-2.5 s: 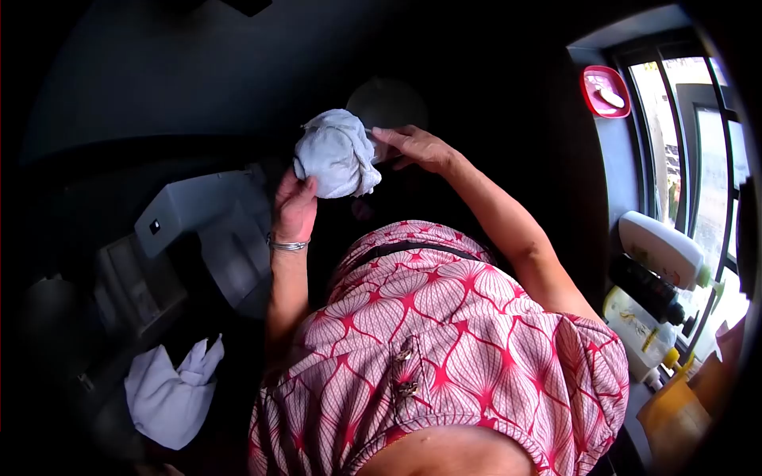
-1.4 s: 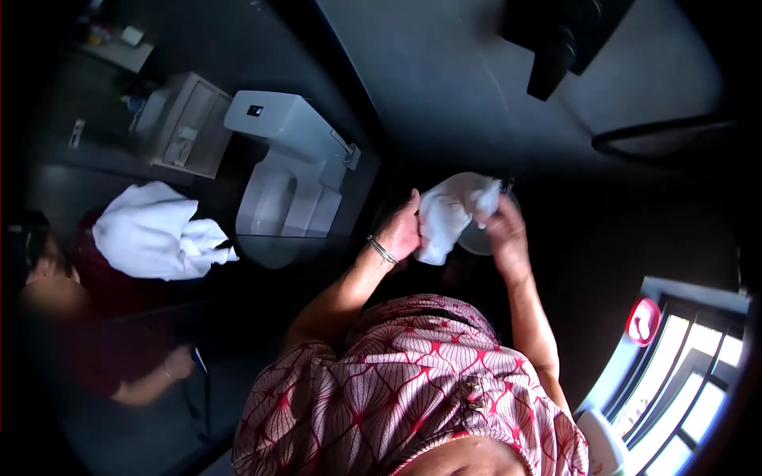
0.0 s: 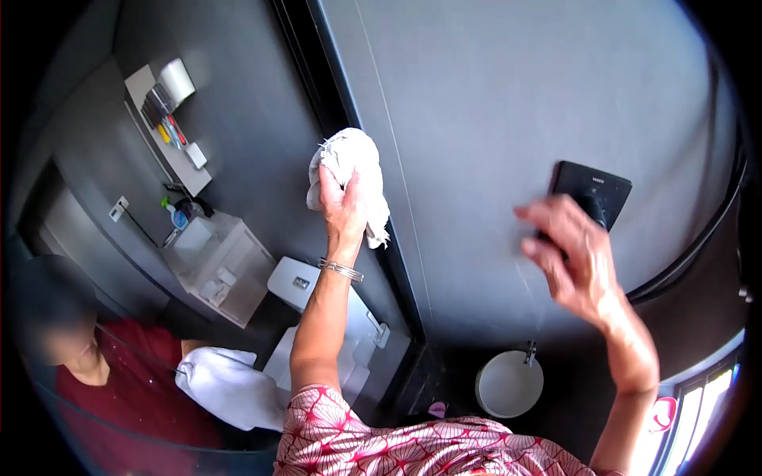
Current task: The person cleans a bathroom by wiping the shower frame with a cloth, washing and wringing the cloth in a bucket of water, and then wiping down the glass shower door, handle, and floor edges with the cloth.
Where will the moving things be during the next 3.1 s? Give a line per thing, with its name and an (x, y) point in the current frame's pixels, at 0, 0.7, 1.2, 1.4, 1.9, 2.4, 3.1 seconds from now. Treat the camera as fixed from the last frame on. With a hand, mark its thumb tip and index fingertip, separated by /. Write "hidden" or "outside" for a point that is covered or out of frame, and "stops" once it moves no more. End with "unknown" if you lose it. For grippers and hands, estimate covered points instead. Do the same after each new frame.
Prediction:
white cleaning cloth: (355, 173) (300, 3) (320, 12) (343, 66) (370, 210) (394, 273) (309, 97)
left hand: (357, 164)/(341, 146) outside outside (342, 5)/outside (385, 224)/(385, 206) (406, 285)/(406, 271) (295, 51)/(294, 42)
right hand: (535, 244)/(529, 212) (509, 50)/(507, 5) (505, 56)/(504, 5) (503, 57)/(510, 8) (501, 59)/(506, 10) (499, 56)/(501, 8) (497, 63)/(504, 6)

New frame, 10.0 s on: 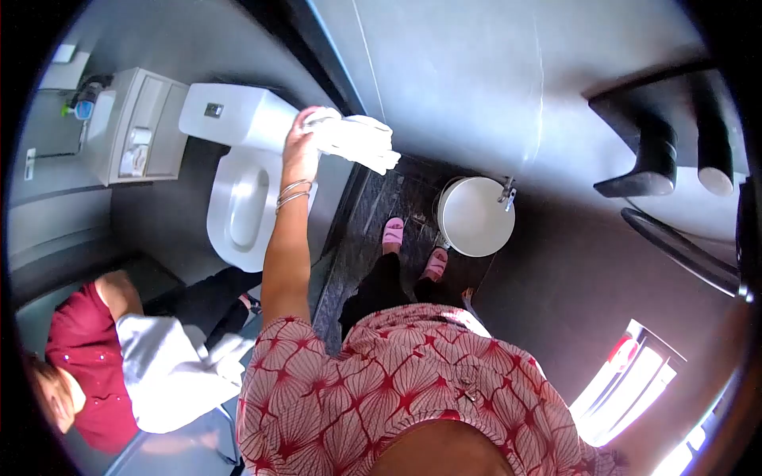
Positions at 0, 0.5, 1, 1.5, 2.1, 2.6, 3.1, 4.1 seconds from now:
white cleaning cloth: (350, 138) (252, 173) (323, 164) outside outside hidden (241, 29) (256, 12)
left hand: (326, 129)/(320, 110) (235, 183)/(255, 155) (271, 138)/(298, 118) outside outside unknown

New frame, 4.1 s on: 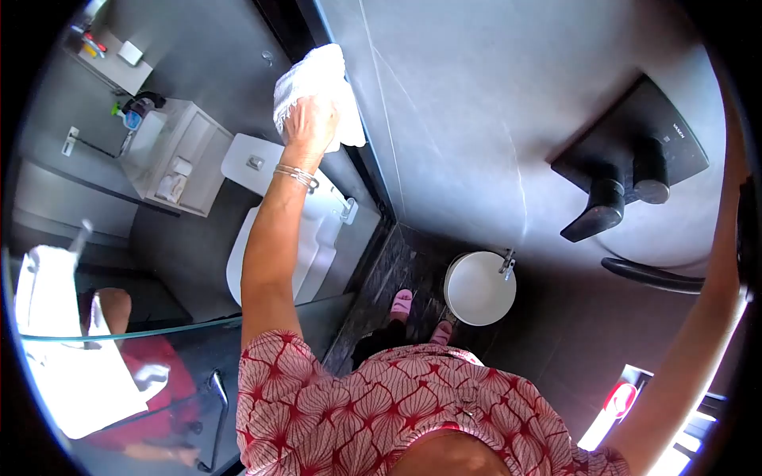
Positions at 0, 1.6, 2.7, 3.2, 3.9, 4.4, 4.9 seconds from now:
white cleaning cloth: (319, 93) (432, 285) (516, 266) stops
white plastic bucket: (480, 288) (480, 288) (480, 288) (480, 288) (510, 251) (503, 251) (471, 291)
left hand: (335, 101)/(324, 109) (401, 248)/(436, 259) (452, 264)/(449, 254) (442, 305)/(442, 300) (428, 322)/(431, 318) (433, 316)/(434, 314) (452, 299)/(455, 300)

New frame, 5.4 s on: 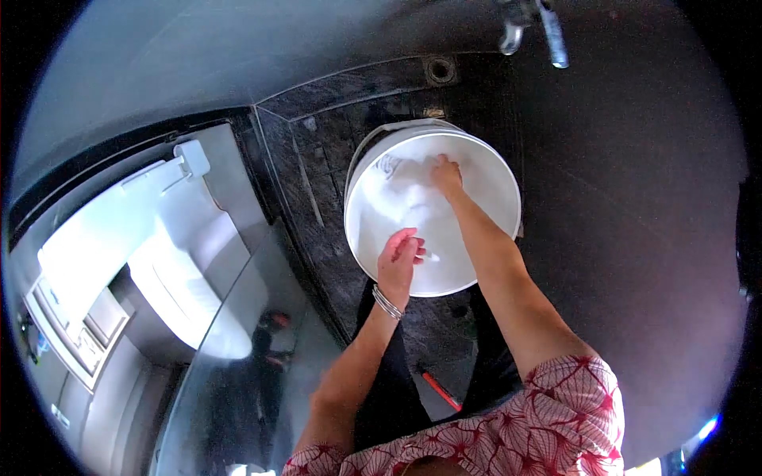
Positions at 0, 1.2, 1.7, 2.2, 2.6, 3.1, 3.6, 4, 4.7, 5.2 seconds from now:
white cleaning cloth: (411, 181) (364, 179) (375, 172) (345, 157) (371, 167) (349, 166) (346, 161) (358, 163) (364, 213) (432, 223)
left hand: (413, 242)/(416, 232) (392, 220)/(390, 208) (379, 217)/(374, 220) (393, 219)/(396, 208) (381, 211)/(384, 210) (379, 206)/(396, 201) (398, 220)/(396, 213) (371, 203)/(379, 210) (401, 206)/(411, 206) (397, 226)/(400, 217)
right hand: (425, 174)/(427, 169) (387, 183)/(389, 177) (392, 206)/(398, 202) (374, 236)/(368, 232) (394, 168)/(394, 162) (380, 247)/(391, 245) (378, 222)/(378, 219) (390, 159)/(394, 156) (430, 285)/(430, 272) (405, 160)/(400, 162)

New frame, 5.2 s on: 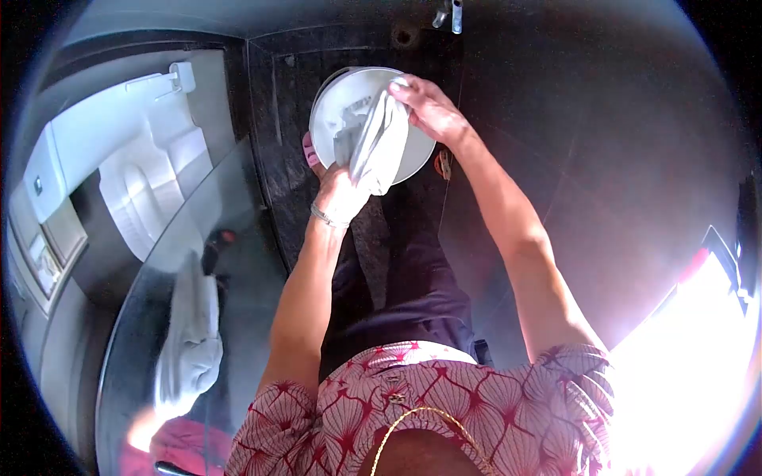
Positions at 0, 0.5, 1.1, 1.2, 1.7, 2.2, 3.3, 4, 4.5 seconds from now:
white cleaning cloth: (376, 140) (388, 161) (386, 153) (385, 153) (383, 142) (372, 153) (369, 162) (374, 144) (329, 143)
left hand: (364, 166)/(371, 158) (337, 167)/(396, 144) (370, 150)/(408, 155) (381, 148)/(405, 156) (402, 148)/(401, 157) (364, 154)/(393, 159) (385, 166)/(393, 173) (392, 159)/(384, 155) (320, 196)/(312, 133)
right hand: (389, 93)/(384, 95) (433, 116)/(372, 112) (364, 109)/(359, 118) (360, 112)/(355, 116) (366, 126)/(364, 118) (388, 85)/(369, 88) (344, 118)/(351, 131) (354, 125)/(364, 120) (367, 98)/(374, 94)

